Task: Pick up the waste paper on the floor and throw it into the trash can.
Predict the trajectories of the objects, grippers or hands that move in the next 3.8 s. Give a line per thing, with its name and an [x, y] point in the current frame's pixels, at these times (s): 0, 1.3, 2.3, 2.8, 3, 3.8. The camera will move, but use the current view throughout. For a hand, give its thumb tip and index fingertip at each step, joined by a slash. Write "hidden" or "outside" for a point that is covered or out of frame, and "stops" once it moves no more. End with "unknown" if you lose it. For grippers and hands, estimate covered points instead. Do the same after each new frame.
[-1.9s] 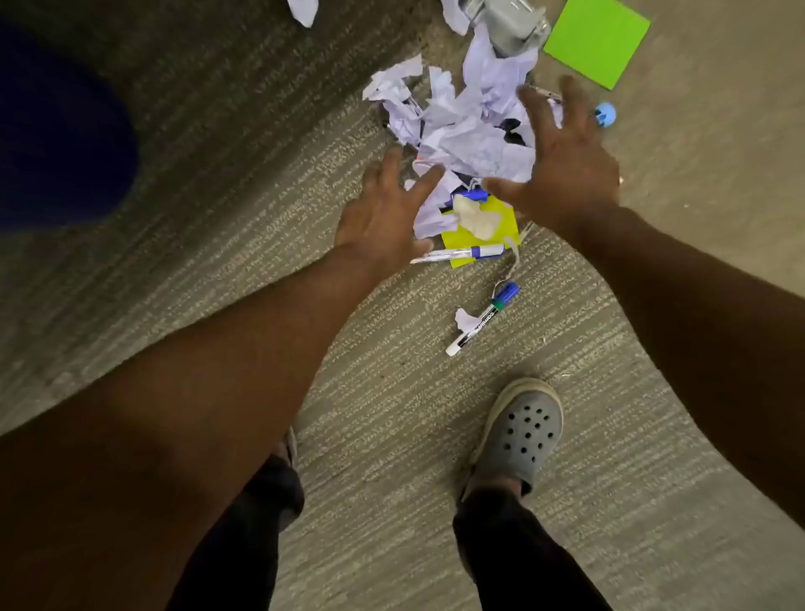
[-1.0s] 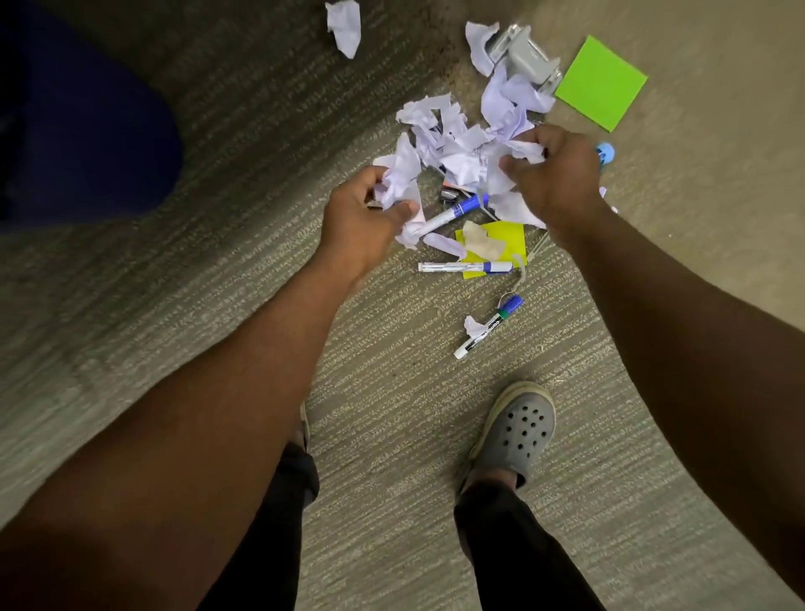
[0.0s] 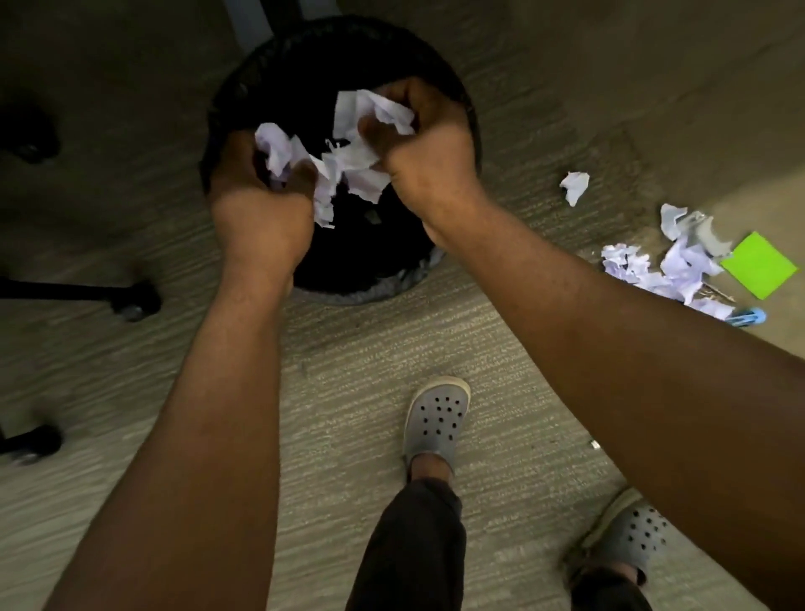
crumpled white paper: [626, 265] [626, 265] [649, 284] [599, 284] [609, 279] [553, 194]
crumpled white paper: [687, 265] [687, 265] [677, 262] [724, 284] [745, 286] [607, 173]
left hand: [304, 164]/[286, 154] [714, 365]/[709, 353] [648, 299]/[651, 270] [615, 266]/[608, 262] [618, 259]/[618, 259] [564, 137]/[565, 148]
right hand: [366, 119]/[371, 111] [771, 353]/[753, 347] [677, 283]/[685, 258] [735, 289]/[724, 282] [755, 286]/[755, 284] [610, 165]/[613, 143]

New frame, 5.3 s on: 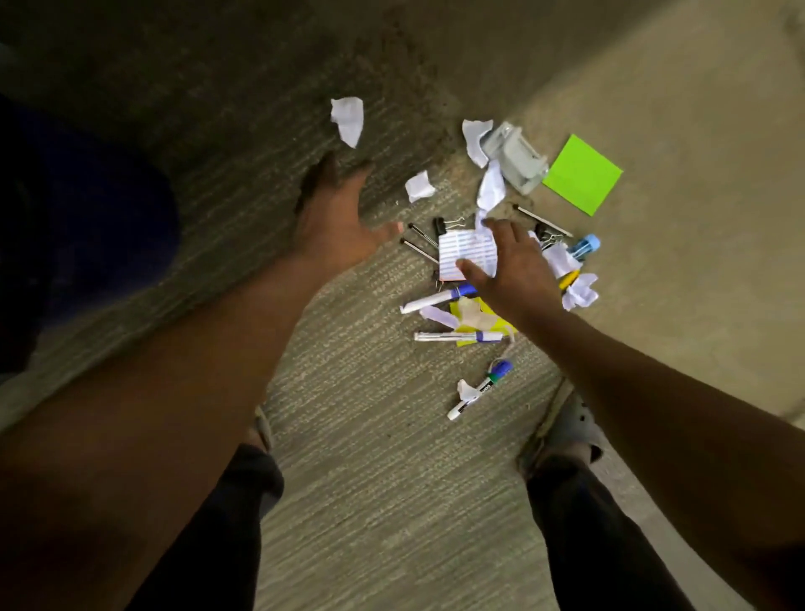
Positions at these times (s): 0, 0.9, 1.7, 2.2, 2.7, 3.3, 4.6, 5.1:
white paper scrap: [347, 120] hidden [309, 267] hidden hidden hidden hidden hidden
curled white paper scrap: [475, 140] [461, 149] [385, 232] outside hidden hidden hidden hidden
small white paper scraps: [488, 226] [488, 226] [488, 226] [488, 226] [488, 226] [488, 226] [526, 266] [554, 320]
bunch of white paper scraps: [560, 259] [560, 259] [560, 259] [560, 259] [560, 259] [560, 259] [636, 298] [583, 322]
left hand: [403, 228]/[368, 169] [428, 156]/[415, 97] [296, 270]/[317, 249] unknown
right hand: [463, 265]/[488, 230] [480, 164]/[472, 135] [386, 226]/[391, 216] outside [127, 250]/[132, 210] [530, 319]/[529, 292] [639, 301]/[649, 288] [577, 330]/[593, 309]

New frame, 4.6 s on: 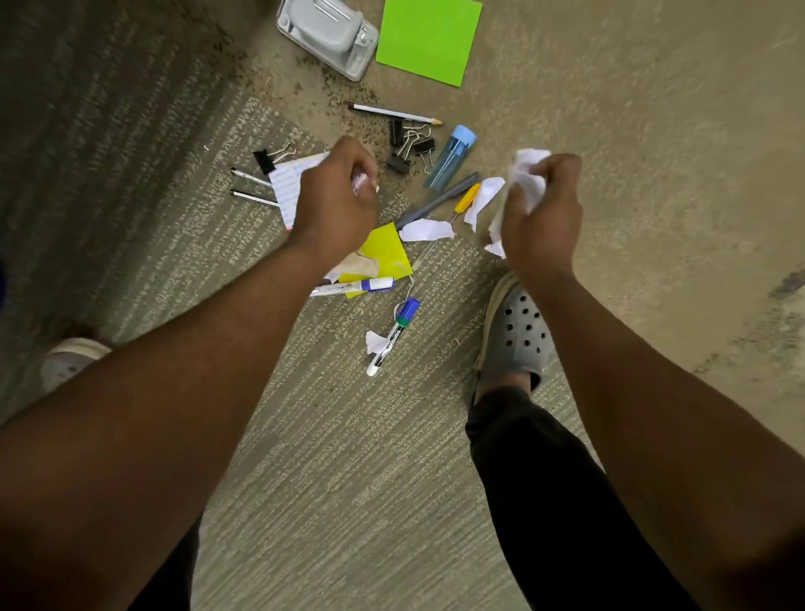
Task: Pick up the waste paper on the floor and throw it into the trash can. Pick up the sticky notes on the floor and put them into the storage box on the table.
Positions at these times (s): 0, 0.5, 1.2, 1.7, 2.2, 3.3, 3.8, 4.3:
small white paper scraps: [364, 183] [444, 238] [401, 216] [226, 274] hidden hidden hidden hidden
bunch of white paper scraps: [526, 183] [490, 230] [473, 211] [359, 263] hidden hidden hidden hidden
white paper strip: [307, 270] [307, 270] [307, 270] [307, 270] [307, 270] [307, 270] [323, 275] [324, 263]
beige paper scrap: [353, 266] [353, 266] [353, 266] [353, 266] [353, 266] [353, 266] [353, 266] [375, 266]
left hand: [363, 186]/[374, 179] [436, 235]/[445, 216] [414, 215]/[394, 206] [206, 250]/[205, 267] unknown
right hand: [525, 186]/[539, 165] [482, 242]/[499, 211] [480, 214]/[487, 193] [341, 242]/[347, 246] unknown

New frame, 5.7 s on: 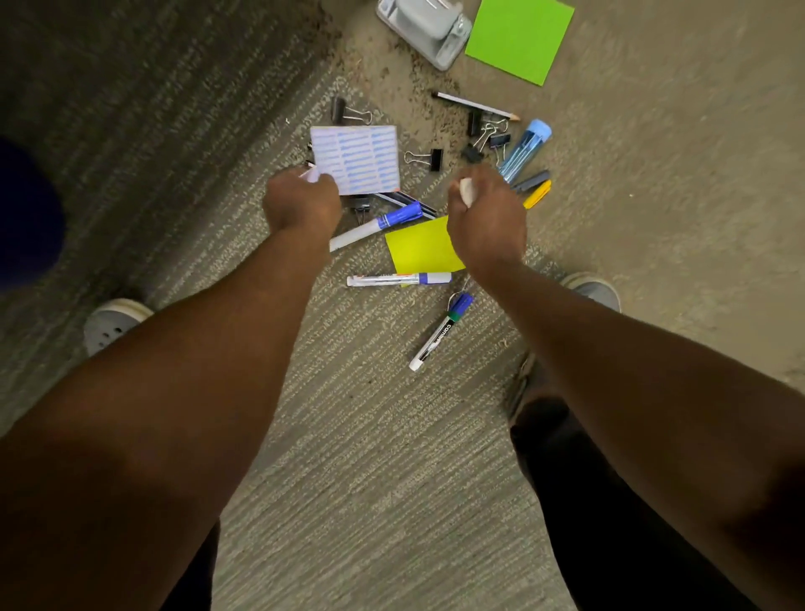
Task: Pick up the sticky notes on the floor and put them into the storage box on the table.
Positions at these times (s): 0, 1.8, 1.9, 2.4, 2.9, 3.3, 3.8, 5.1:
thin paper strip: hidden hidden hidden hidden hidden hidden [458, 287] [393, 156]
sticky note pad with printed white backing: [355, 159] [283, 151] [283, 151] [283, 151] [313, 161] [296, 161] [289, 164] [366, 111]
yellow sticky note pad: [424, 247] [424, 247] [424, 247] [424, 247] [431, 262] [435, 265] [444, 247] [354, 166]

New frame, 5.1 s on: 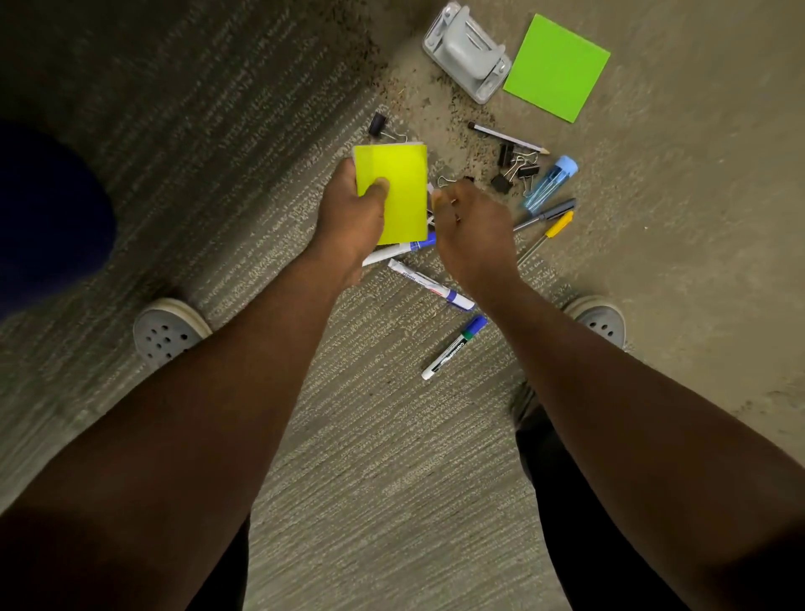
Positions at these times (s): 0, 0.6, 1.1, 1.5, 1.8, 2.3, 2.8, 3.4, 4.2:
thin paper strip: [433, 191] [395, 173] hidden hidden hidden hidden hidden hidden hidden
yellow sticky note pad: [392, 193] [319, 232] [304, 240] [291, 247] [281, 252] [323, 212] [315, 201] [359, 243] hidden
green sticky note pad: [557, 68] [557, 68] [557, 68] [557, 68] [557, 68] [549, 62] [560, 73] [374, 172] hidden
left hand: [379, 181]/[377, 165] [305, 224]/[299, 200] unknown
right hand: [442, 190]/[443, 198] [401, 191]/[408, 191] unknown

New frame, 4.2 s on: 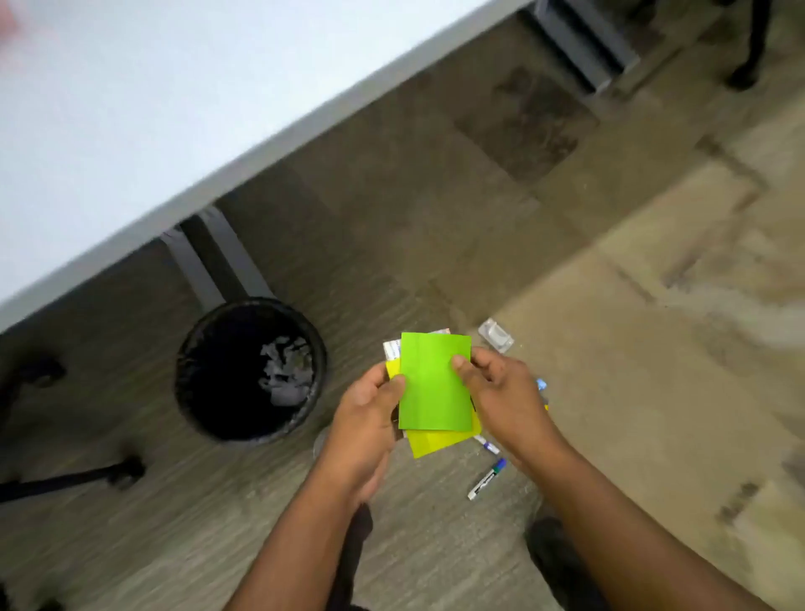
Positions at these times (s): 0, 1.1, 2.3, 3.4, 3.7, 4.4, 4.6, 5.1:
sticky note pad with printed white backing: [395, 348] outside outside outside outside outside outside outside
yellow sticky note pad: [434, 435] outside outside outside outside outside outside outside
green sticky note pad: [435, 380] outside hidden hidden hidden hidden hidden hidden
left hand: [407, 382]/[424, 369] outside outside outside outside outside outside outside
right hand: [453, 356]/[446, 370] outside outside outside outside outside outside outside

